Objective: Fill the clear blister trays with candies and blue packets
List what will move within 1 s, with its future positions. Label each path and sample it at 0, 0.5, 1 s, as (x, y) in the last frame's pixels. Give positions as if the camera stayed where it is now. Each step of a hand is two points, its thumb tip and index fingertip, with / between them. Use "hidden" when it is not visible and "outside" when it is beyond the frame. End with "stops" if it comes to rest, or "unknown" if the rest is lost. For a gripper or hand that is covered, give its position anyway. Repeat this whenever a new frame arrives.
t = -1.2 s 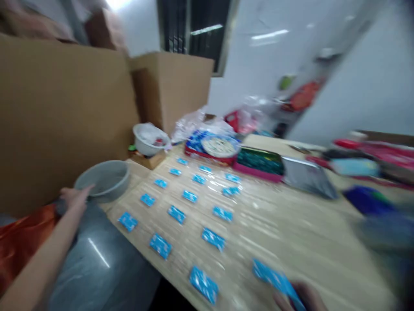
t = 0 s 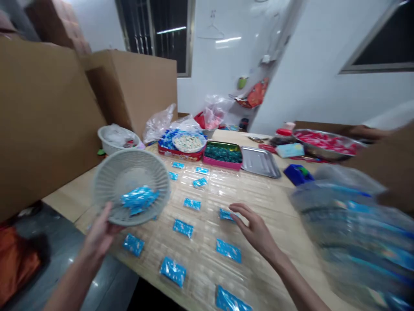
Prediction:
gray plastic colander basket: (131, 187) (188, 192) (190, 188)
bunch of blue packets: (139, 199) (179, 202) (184, 198)
left hand: (110, 206)/(117, 198) (167, 200)/(165, 194) (174, 197)/(169, 190)
right hand: (229, 214)/(225, 210) (189, 206)/(184, 195) (194, 198)/(189, 194)

